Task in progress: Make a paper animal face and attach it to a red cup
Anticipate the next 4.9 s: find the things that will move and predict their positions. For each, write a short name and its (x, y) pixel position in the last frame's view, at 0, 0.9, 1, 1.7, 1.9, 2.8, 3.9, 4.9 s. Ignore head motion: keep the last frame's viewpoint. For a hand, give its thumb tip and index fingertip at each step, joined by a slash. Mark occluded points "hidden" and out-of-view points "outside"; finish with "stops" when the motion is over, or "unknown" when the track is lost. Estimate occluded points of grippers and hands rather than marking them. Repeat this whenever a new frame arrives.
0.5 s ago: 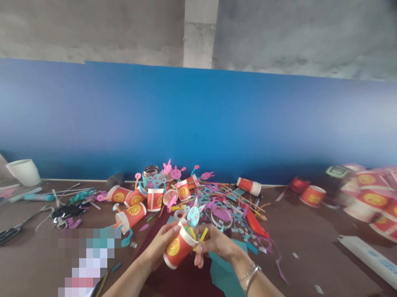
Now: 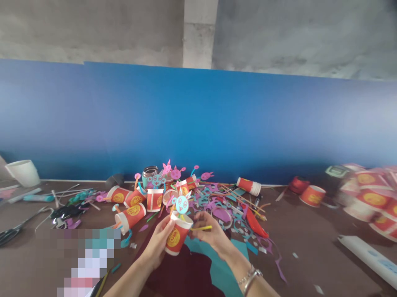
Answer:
red paper cup with teal animal face and straw arms: (177, 235) (177, 241) (177, 245) (179, 251) (179, 251) (178, 243) (186, 243) (188, 256)
left hand: (176, 219)/(181, 213) (178, 226)/(187, 220) (180, 229)/(189, 223) (180, 234)/(193, 232) (181, 235)/(194, 233) (175, 223)/(185, 229) (175, 219)/(180, 215) (186, 223)/(179, 210)
right hand: (193, 233)/(195, 221) (192, 241)/(188, 230) (193, 248)/(186, 238) (194, 252)/(197, 247) (194, 250)/(197, 249) (188, 232)/(185, 237) (199, 216)/(193, 221) (195, 222)/(192, 227)

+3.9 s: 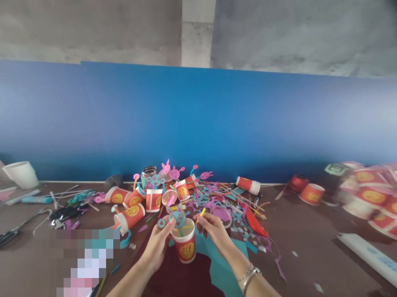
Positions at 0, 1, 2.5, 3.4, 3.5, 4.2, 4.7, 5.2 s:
red paper cup with teal animal face and straw arms: (185, 243) (188, 256) (188, 231) (189, 233) (187, 233) (188, 234) (186, 235) (180, 219)
left hand: (174, 219)/(179, 215) (185, 223)/(178, 210) (197, 244)/(189, 217) (196, 240)/(181, 209) (196, 239)/(181, 209) (142, 259)/(135, 237) (168, 241)/(164, 213) (184, 225)/(194, 209)
right hand: (198, 215)/(193, 220) (194, 222)/(191, 227) (200, 226)/(197, 227) (201, 214)/(199, 219) (202, 212)/(198, 217) (201, 214)/(200, 215) (200, 215)/(198, 215) (205, 214)/(200, 212)

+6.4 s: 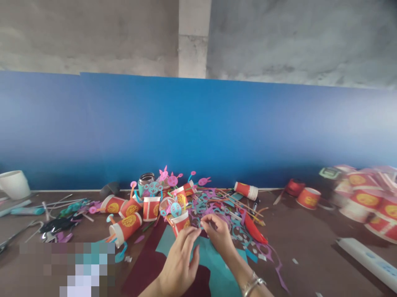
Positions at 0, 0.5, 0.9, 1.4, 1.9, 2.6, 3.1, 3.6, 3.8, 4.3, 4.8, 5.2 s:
white tape roll: (221, 225) (221, 225) (221, 225) (217, 227) (204, 218) (200, 220) (206, 222) (205, 222) (208, 218) hidden hidden hidden
left hand: (194, 247)/(200, 231) (206, 229)/(205, 224) (208, 237)/(211, 239) (206, 239)/(211, 242) (207, 238)/(201, 218) (203, 232)/(195, 218) (203, 231)/(202, 234) (200, 231)/(200, 234) (199, 230)/(199, 231) (194, 226)/(199, 230) (192, 230)/(193, 216) (200, 229)/(201, 220)
right hand: (203, 221)/(202, 223) (201, 224)/(202, 220) (224, 206)/(222, 210) (216, 224)/(215, 228) (210, 222)/(207, 223) (209, 228)/(203, 228) (208, 231)/(202, 232) (202, 225)/(200, 230) (213, 220)/(209, 222) (203, 227)/(204, 228) (201, 230)/(204, 220) (207, 230)/(203, 224)

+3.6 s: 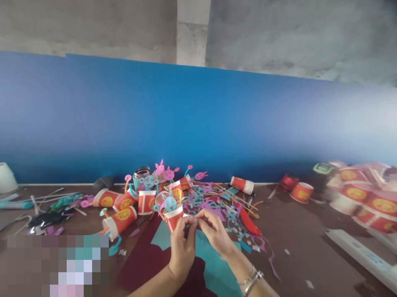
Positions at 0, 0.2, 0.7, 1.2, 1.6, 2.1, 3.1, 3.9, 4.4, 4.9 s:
left hand: (195, 224)/(196, 227) (195, 223)/(194, 224) (190, 219)/(195, 223) (188, 223)/(189, 209) (196, 223)/(197, 214) (193, 222)/(197, 212) (198, 223)/(197, 219) (196, 221)/(197, 229) (196, 222)/(198, 230) (197, 223)/(199, 232)
right hand: (198, 218)/(196, 223) (209, 213)/(205, 216) (198, 220)/(200, 221) (197, 223)/(200, 213) (202, 223)/(199, 217) (200, 220)/(200, 224) (197, 217)/(198, 223) (202, 214)/(199, 214) (200, 220)/(197, 225) (201, 220)/(198, 226)

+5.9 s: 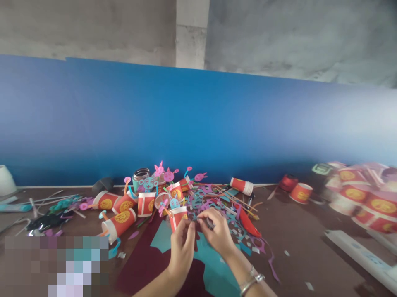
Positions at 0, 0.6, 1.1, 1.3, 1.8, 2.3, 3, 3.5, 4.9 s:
red paper cup with teal animal face and straw arms: (178, 220) (178, 220) (179, 221) (179, 221) (194, 236) (197, 238) stops
small teal paper circle: (195, 219) (197, 219) (203, 210) (203, 211) (210, 204) (210, 205) (209, 206) (210, 204) (212, 208)
left hand: (195, 222)/(195, 229) (195, 221)/(196, 226) (180, 218)/(162, 214) (185, 220)/(161, 211) (197, 240)/(176, 216) (199, 242)/(181, 217) (201, 246)/(183, 217) (201, 246)/(184, 216) (200, 244)/(185, 214)
right hand: (201, 220)/(198, 220) (200, 217)/(200, 221) (205, 210)/(206, 215) (204, 210)/(206, 216) (214, 206)/(216, 210) (213, 206)/(216, 211) (211, 208)/(211, 201) (211, 208)/(213, 200) (210, 207)/(210, 216)

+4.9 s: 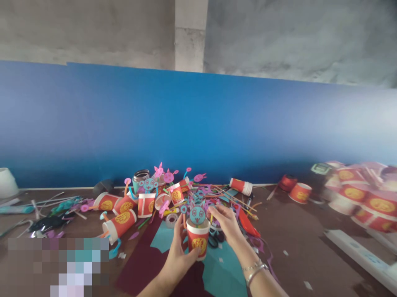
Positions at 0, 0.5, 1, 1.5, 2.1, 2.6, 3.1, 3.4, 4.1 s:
red paper cup with teal animal face and straw arms: (198, 239) (193, 226) (199, 218) (197, 218) (198, 216) (188, 206) (186, 204) (185, 203) (183, 201)
white tape roll: hidden hidden hidden hidden hidden (210, 222) (215, 219) (218, 217) (225, 213)
small teal paper circle: (211, 209) (204, 196) (211, 189) (213, 193) (213, 191) (201, 179) (200, 177) (199, 177) (197, 175)
black-handled scissors: (213, 238) (213, 238) (213, 238) (213, 238) (213, 238) (213, 238) (213, 238) (208, 233) (202, 240)
left hand: (199, 244)/(184, 215) (196, 232)/(182, 207) (187, 211)/(188, 209) (184, 209)/(186, 210) (194, 216)/(194, 206) (189, 208)/(191, 201) (187, 204)/(190, 197) (186, 203)/(190, 198) (183, 202)/(186, 196)
right hand: (209, 207)/(208, 216) (202, 220)/(196, 206) (202, 220)/(197, 205) (197, 222)/(197, 206) (200, 216)/(197, 205) (215, 231)/(212, 223) (219, 229)/(215, 221) (219, 239)/(211, 223) (206, 246)/(208, 233)

